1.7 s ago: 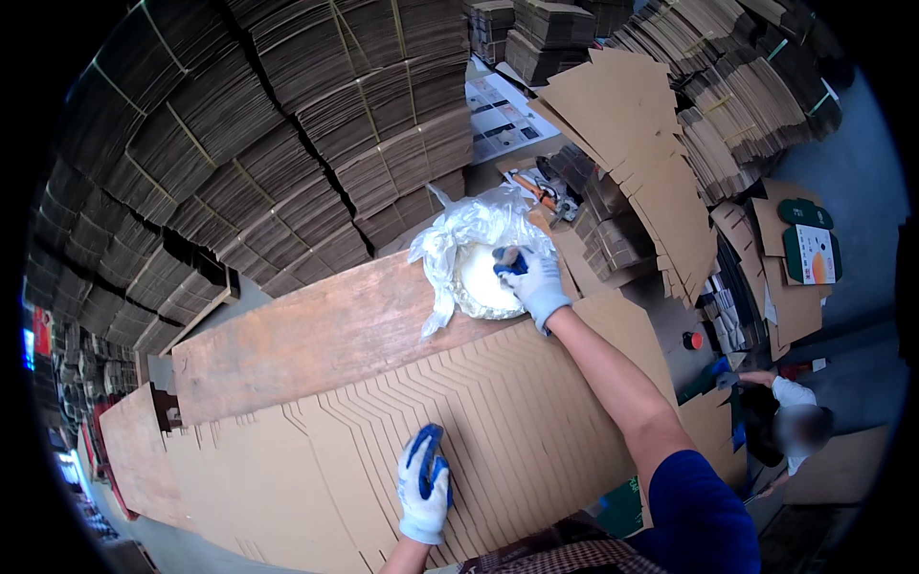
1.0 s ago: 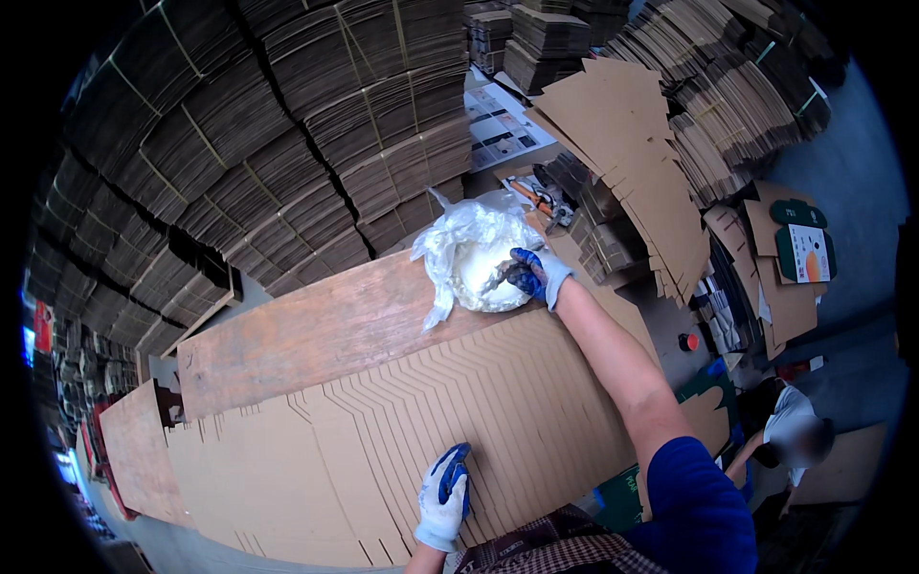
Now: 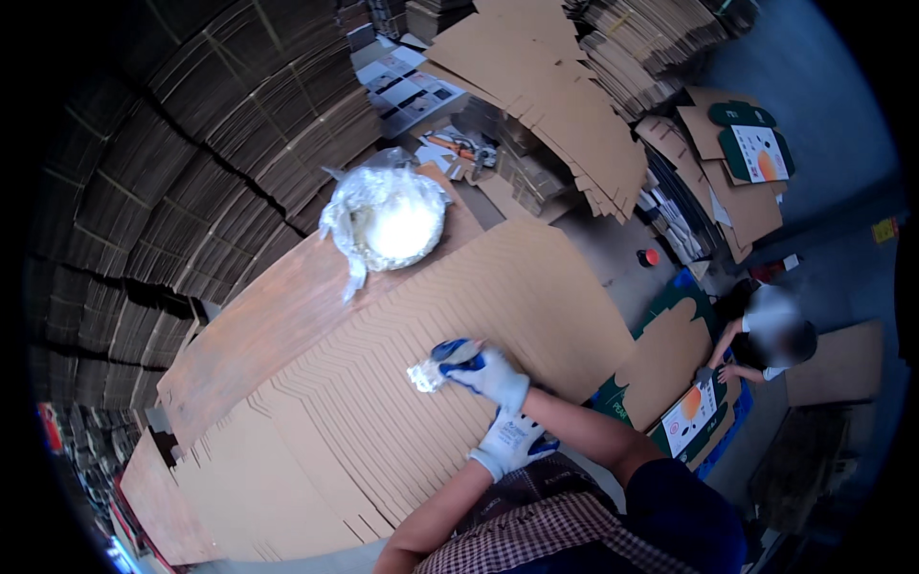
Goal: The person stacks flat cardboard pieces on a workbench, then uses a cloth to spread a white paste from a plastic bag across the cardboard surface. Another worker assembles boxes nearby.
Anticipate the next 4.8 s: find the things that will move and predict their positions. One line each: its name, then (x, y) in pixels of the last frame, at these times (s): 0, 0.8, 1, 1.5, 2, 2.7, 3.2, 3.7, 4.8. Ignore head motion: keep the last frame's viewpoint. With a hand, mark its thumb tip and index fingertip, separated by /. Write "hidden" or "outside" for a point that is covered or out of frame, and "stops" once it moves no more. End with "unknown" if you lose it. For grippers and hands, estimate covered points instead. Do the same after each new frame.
glue brush: (442, 366) (589, 259) (558, 330) (595, 349) (628, 318) (520, 352) (492, 333) (494, 312) (548, 255)
left hand: (550, 446)/(548, 416) (547, 441)/(551, 399) (543, 443)/(545, 401) (539, 430)/(538, 397) (498, 421)/(499, 403) (504, 419)/(503, 403) (418, 332)/(428, 308) (416, 325)/(432, 308) (412, 325)/(429, 309)
right hand: (451, 365)/(451, 342) (577, 265)/(588, 258) (560, 336)/(567, 314) (587, 351)/(597, 343) (612, 325)/(626, 315) (533, 350)/(536, 325) (489, 343)/(499, 326) (485, 317)/(502, 298) (543, 252)/(561, 250)

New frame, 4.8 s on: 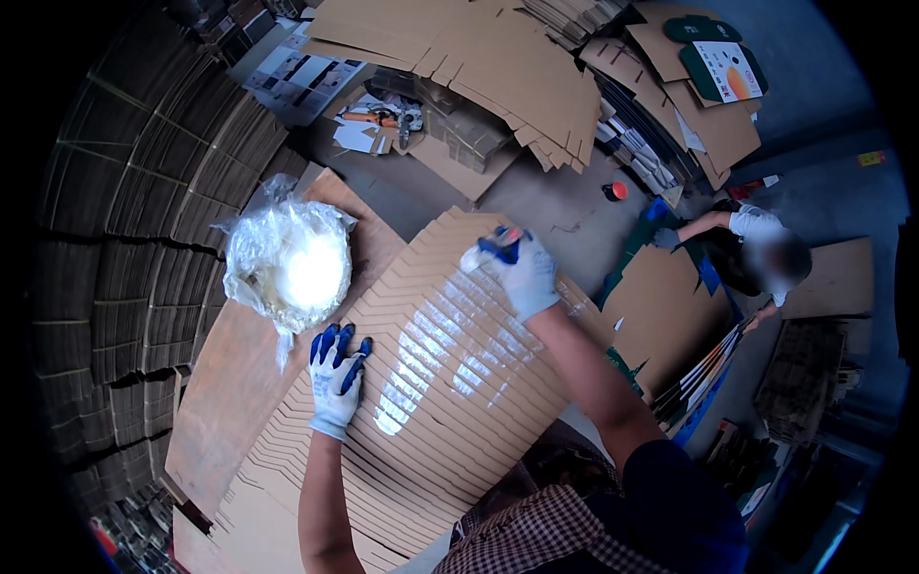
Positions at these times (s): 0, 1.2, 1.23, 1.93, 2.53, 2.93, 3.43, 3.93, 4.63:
glue brush: (490, 248) (522, 225) (519, 227) (530, 245) (562, 237) (556, 237) (572, 287) (603, 296) (563, 374)
left hand: (356, 368)/(368, 347) (448, 230)/(445, 220) (448, 230)/(445, 220) (455, 227)/(448, 219) (452, 227)/(444, 216) (452, 225)/(443, 215) (469, 222)/(463, 192) (558, 434)/(561, 413) (539, 455)/(538, 431)
right hand: (483, 248)/(506, 236) (501, 228)/(519, 216) (502, 228)/(519, 216) (519, 255)/(528, 233) (550, 242)/(558, 222) (544, 245)/(552, 228) (568, 304)/(573, 272) (592, 302)/(605, 282) (554, 387)/(565, 366)

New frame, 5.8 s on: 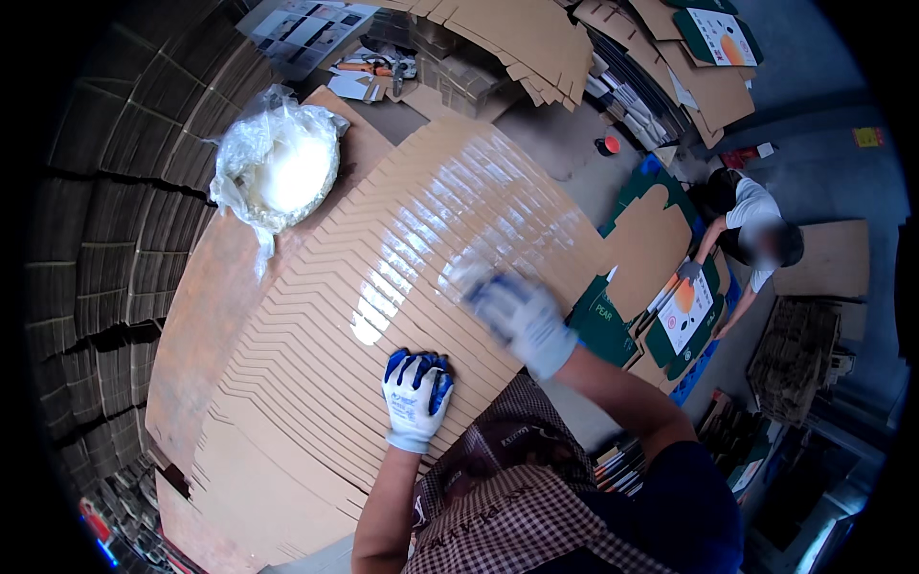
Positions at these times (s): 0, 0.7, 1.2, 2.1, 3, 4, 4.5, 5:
glue brush: (474, 286) (492, 225) (439, 254) (385, 238) (341, 285) (458, 322) (446, 272) (523, 292)
left hand: (449, 383)/(441, 369) (451, 385)/(444, 368) (355, 386)/(340, 373) (365, 382)/(349, 368) (365, 377)/(350, 363) (356, 378)/(342, 365) (356, 379)/(342, 368) (346, 381)/(334, 369)
right hand: (487, 326)/(468, 299) (496, 253)/(487, 222) (434, 276)/(431, 242) (380, 245)/(397, 221) (340, 285)/(356, 263) (457, 366)/(441, 337) (457, 301)/(446, 279) (508, 304)/(526, 279)

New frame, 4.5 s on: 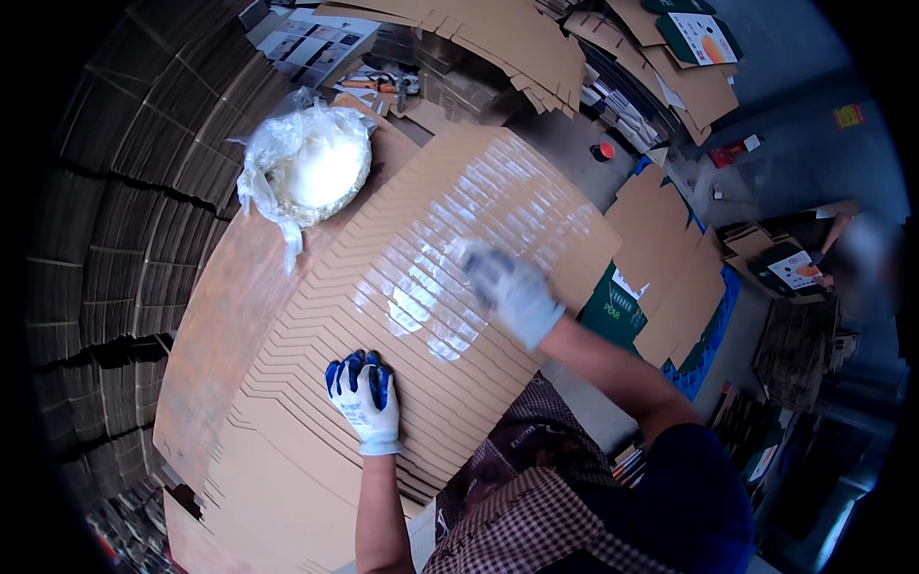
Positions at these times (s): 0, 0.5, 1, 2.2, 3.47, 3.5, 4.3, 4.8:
glue brush: (472, 263) (546, 276) (536, 256) (572, 263) (553, 229) (550, 239) (528, 168) (618, 186)
left hand: (386, 375)/(372, 364) (376, 378)/(365, 365) (520, 396)/(518, 374) (515, 397)/(512, 380) (594, 343)/(588, 312) (594, 345)/(587, 315) (600, 337)/(594, 301) (630, 279)/(627, 254)
right hand: (484, 290)/(473, 270) (533, 289)/(548, 264) (531, 281)/(529, 253) (581, 287)/(566, 276) (567, 252)/(552, 222) (563, 261)/(545, 232) (535, 185)/(531, 168) (618, 193)/(620, 184)

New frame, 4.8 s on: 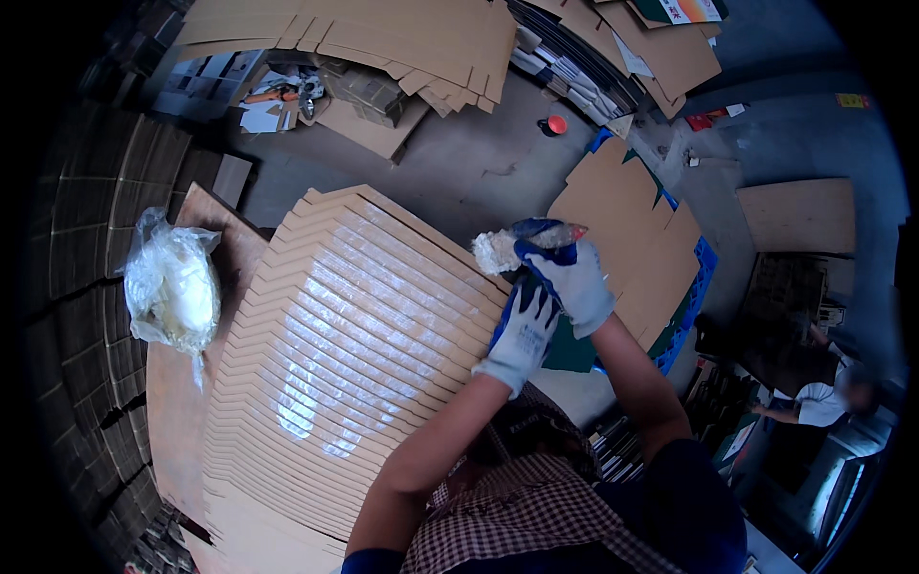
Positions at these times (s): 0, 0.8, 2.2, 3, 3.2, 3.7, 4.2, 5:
glue brush: (526, 243) (505, 269) (412, 181) (340, 214) (329, 224) (482, 272) (517, 284) (451, 380)
left hand: (551, 336)/(552, 303) (537, 287)/(547, 265) (554, 291)/(564, 273) (549, 292)/(555, 275) (556, 287)/(563, 269) (559, 285)/(558, 259) (546, 284)/(548, 258) (374, 492)/(361, 478)
right hand: (522, 257)/(531, 236) (505, 285)/(506, 254) (400, 199)/(409, 170) (324, 230)/(342, 203) (321, 234)/(329, 208) (470, 283)/(487, 253) (510, 296)/(522, 266) (443, 389)/(449, 365)

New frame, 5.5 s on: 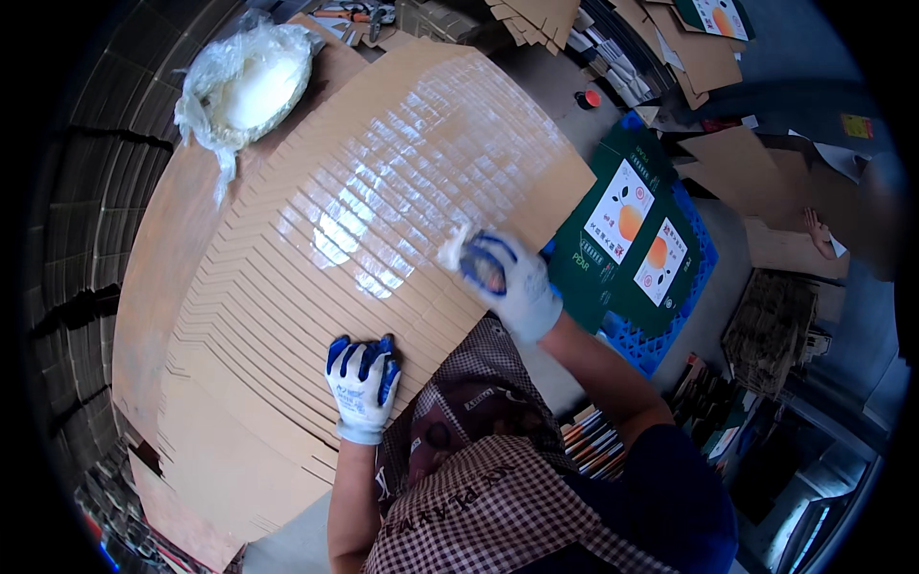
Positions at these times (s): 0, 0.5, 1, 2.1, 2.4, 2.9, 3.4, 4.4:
glue brush: (472, 260) (491, 234) (418, 330) (351, 331) (359, 241) (278, 299) (277, 239) (386, 172)
left hand: (393, 369)/(388, 345) (397, 366)/(391, 345) (232, 395)/(219, 380) (246, 386)/(232, 379) stops
right hand: (468, 274)/(477, 241) (476, 245)/(492, 214) (415, 347)/(421, 310) (372, 340)/(345, 323) (360, 276)/(346, 241) (280, 311)/(272, 276) (278, 242)/(286, 217) (382, 194)/(385, 159)

